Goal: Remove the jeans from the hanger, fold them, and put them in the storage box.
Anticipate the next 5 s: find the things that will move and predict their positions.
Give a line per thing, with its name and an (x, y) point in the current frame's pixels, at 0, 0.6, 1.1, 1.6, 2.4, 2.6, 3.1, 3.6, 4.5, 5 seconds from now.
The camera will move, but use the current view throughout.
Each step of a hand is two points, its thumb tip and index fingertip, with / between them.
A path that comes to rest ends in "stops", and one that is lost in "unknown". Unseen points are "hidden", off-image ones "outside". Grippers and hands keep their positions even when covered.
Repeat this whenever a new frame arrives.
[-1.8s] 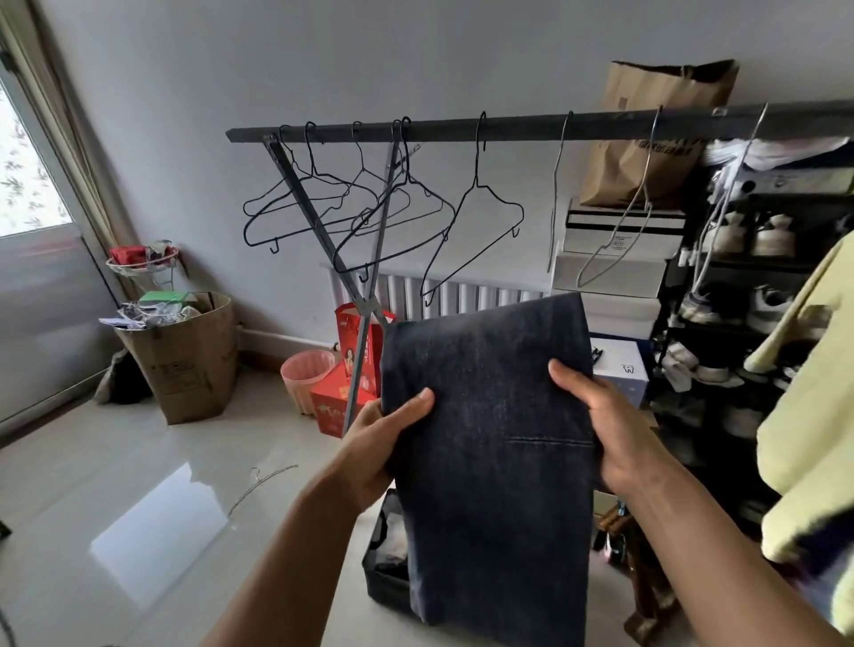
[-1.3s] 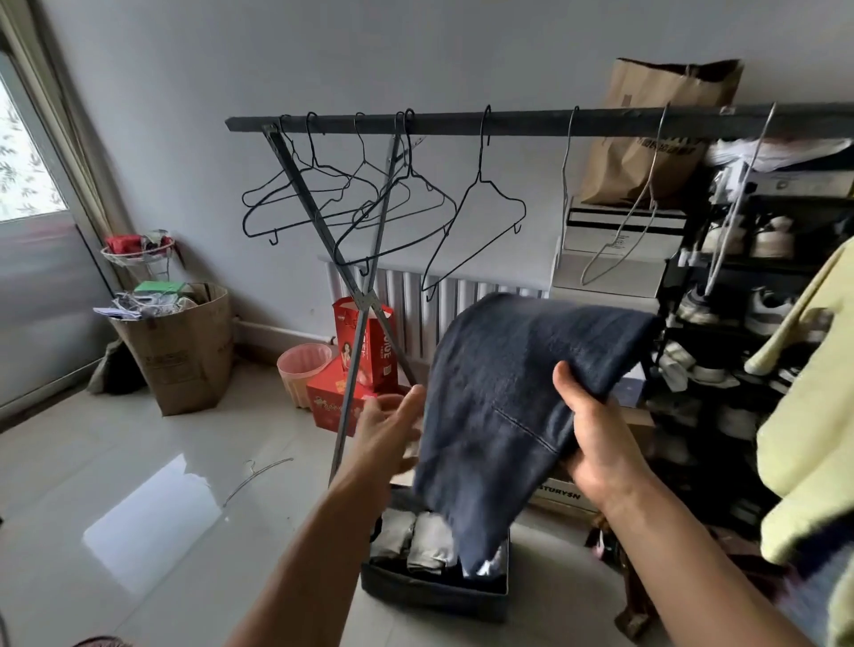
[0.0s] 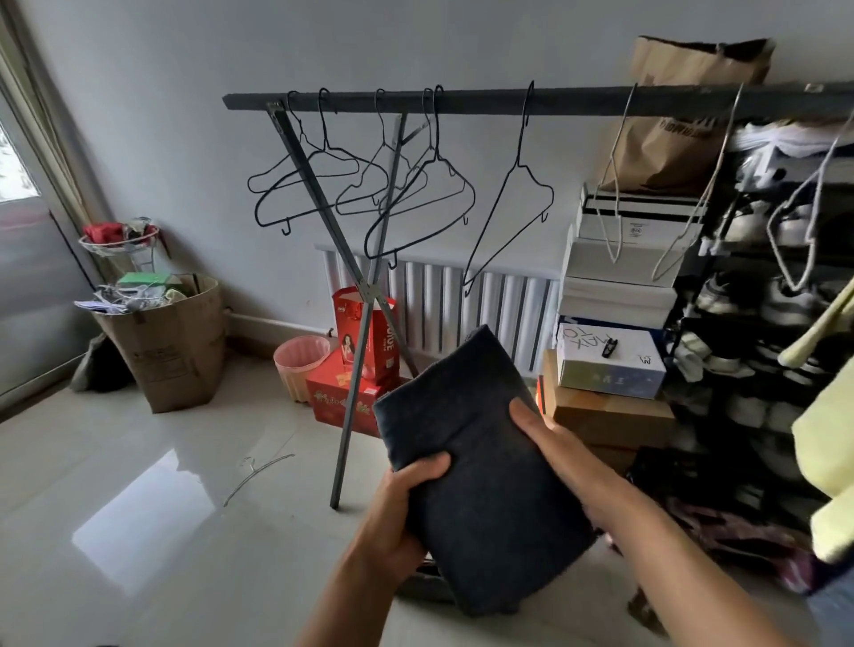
dark blue jeans: (483, 467) (431, 471) (436, 495) (464, 531) (471, 522) (487, 530) (486, 540) (494, 536) stops
left hand: (459, 469)/(471, 445) (393, 415)/(394, 411) (402, 464)/(419, 484) (453, 536)/(445, 546) (458, 539)/(452, 527) (472, 548)/(465, 533) (470, 559)/(469, 537) (470, 565)/(469, 549) (466, 534)/(464, 523) (486, 489)/(489, 478)
right hand: (504, 396)/(500, 415) (441, 465)/(443, 455) (447, 481)/(452, 490) (478, 545)/(477, 541) (485, 533)/(485, 520) (501, 544)/(502, 535) (486, 528)/(498, 515) (488, 534)/(495, 516) (470, 530)/(465, 524) (493, 484)/(484, 476)

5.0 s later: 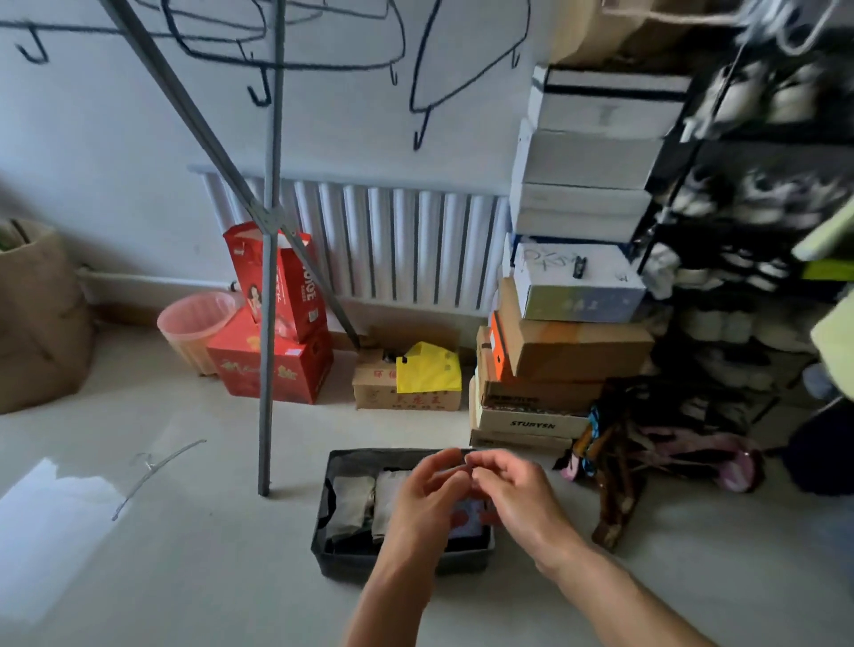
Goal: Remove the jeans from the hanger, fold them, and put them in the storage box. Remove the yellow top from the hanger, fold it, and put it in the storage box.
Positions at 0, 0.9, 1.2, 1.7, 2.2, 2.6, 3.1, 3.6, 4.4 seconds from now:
yellow long-sleeved top: (835, 327) (835, 327) (835, 327) (842, 327) (744, 377) (766, 419) (689, 422) (604, 422) (544, 389)
left hand: (469, 477)/(470, 457) outside outside outside unknown
right hand: (477, 466)/(463, 456) outside outside outside outside outside unknown

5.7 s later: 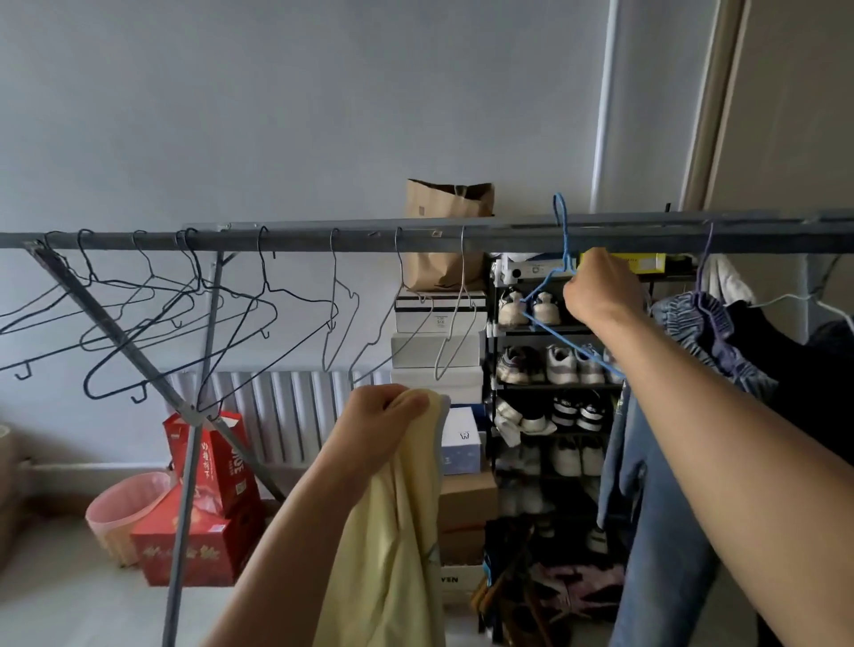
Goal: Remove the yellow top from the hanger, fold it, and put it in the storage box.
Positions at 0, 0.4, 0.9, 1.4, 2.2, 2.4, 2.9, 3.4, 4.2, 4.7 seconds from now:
yellow long-sleeved top: (390, 527) (398, 520) (353, 564) outside (227, 617) (246, 622) outside (297, 630) outside (321, 595)
blue hanger: (567, 304) (546, 335) (533, 350) stops
left hand: (423, 392)/(424, 417) (408, 377)/(404, 398) (370, 400)/(373, 412) (238, 450)/(250, 459) (93, 502)/(102, 532) (97, 523)/(115, 528) (127, 518)/(157, 523) (227, 469)/(233, 501) (296, 482)/(294, 457) (363, 434)/(353, 437)
right hand: (586, 283)/(590, 277) (552, 308)/(555, 301) (434, 514)/(435, 518) (322, 527)/(316, 568) (355, 447)/(348, 458) (372, 430)/(359, 432) (364, 464)/(379, 474) (360, 444)/(364, 468) (315, 481)/(306, 481) (376, 494)/(365, 472)

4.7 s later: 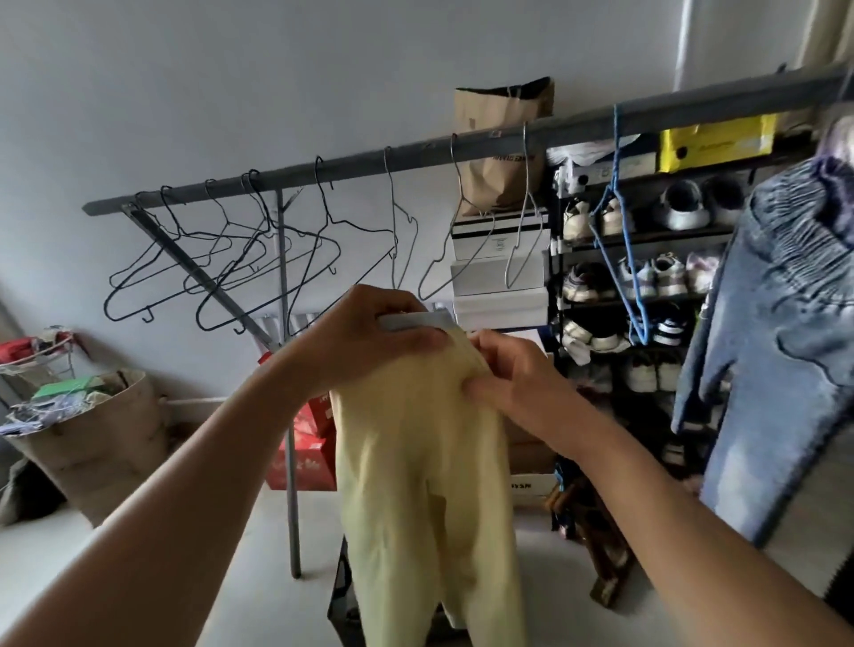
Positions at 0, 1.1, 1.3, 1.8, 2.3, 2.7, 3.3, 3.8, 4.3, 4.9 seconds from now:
yellow long-sleeved top: (420, 467) (372, 440) (354, 431) (358, 428) (391, 428) (395, 419) (421, 453) (417, 488) (424, 511) (457, 493)
left hand: (442, 333)/(433, 336) (386, 278)/(381, 282) (368, 273)/(366, 276) (327, 275)/(339, 301) (378, 241)/(398, 288) (365, 243)/(381, 278) (303, 337)/(393, 389) (366, 379)/(389, 384) (388, 368)/(422, 385) (438, 452)/(440, 418)
right hand: (459, 386)/(447, 369) (431, 398)/(429, 404) (418, 398)/(406, 396) (453, 319)/(448, 309) (423, 333)/(416, 334) (395, 380)/(389, 376) (432, 318)/(411, 343) (448, 392)/(439, 386) (405, 491)/(379, 342) (430, 404)/(423, 385)

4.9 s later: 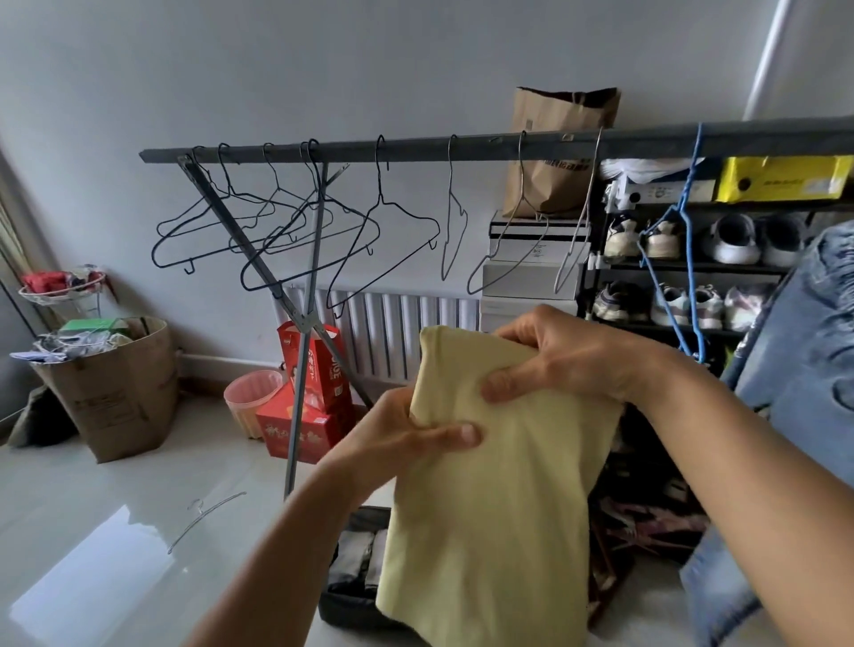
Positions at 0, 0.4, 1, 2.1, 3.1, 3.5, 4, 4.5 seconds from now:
yellow long-sleeved top: (494, 487) (479, 460) (474, 454) (353, 396) (313, 451) (337, 418) (366, 506) (381, 544)
left hand: (481, 443)/(480, 411) (438, 362)/(439, 371) (432, 360)/(440, 370) (330, 385)/(356, 394) (279, 388)/(310, 405) (335, 403)/(325, 405) (357, 498)/(356, 493) (367, 523)/(374, 525)
right hand: (480, 395)/(471, 376) (603, 342)/(506, 362) (501, 373)/(491, 364) (404, 413)/(393, 417) (341, 392)/(341, 408) (356, 385)/(349, 403) (361, 488)/(374, 496) (380, 536)/(377, 540)

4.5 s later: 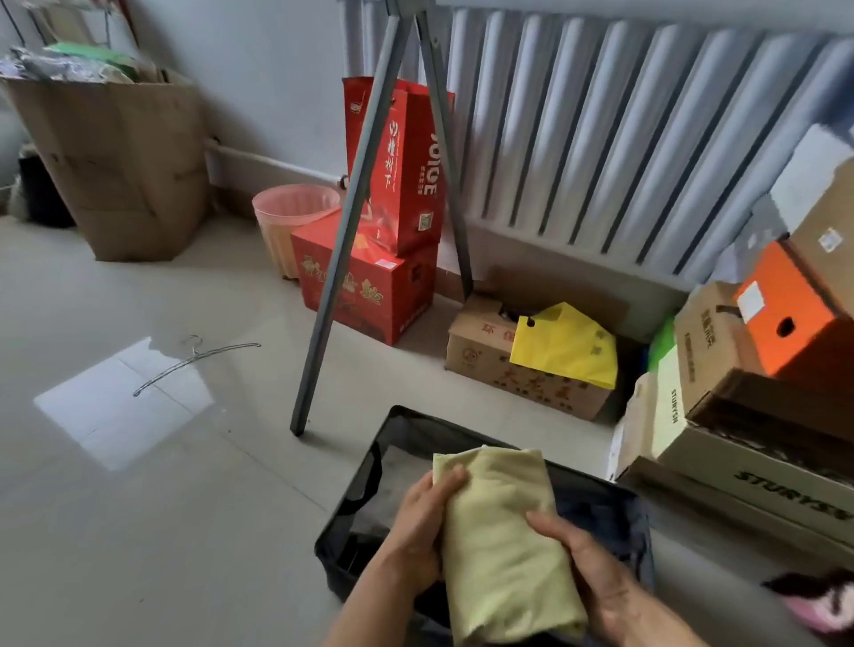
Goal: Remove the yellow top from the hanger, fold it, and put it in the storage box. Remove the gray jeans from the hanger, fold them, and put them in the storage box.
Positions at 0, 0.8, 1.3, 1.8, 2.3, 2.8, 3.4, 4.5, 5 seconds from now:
yellow long-sleeved top: (504, 544) (414, 475) (410, 471) (415, 495) (415, 495) (415, 495) (415, 495) hidden hidden
left hand: (470, 476)/(481, 483) (404, 485)/(408, 466) (415, 486)/(414, 465) (410, 454)/(413, 433) (351, 299)/(389, 286) unknown
right hand: (510, 528)/(492, 529) (416, 493)/(421, 484) (429, 469)/(427, 453) (425, 461)/(413, 452) (394, 287)/(352, 298) unknown

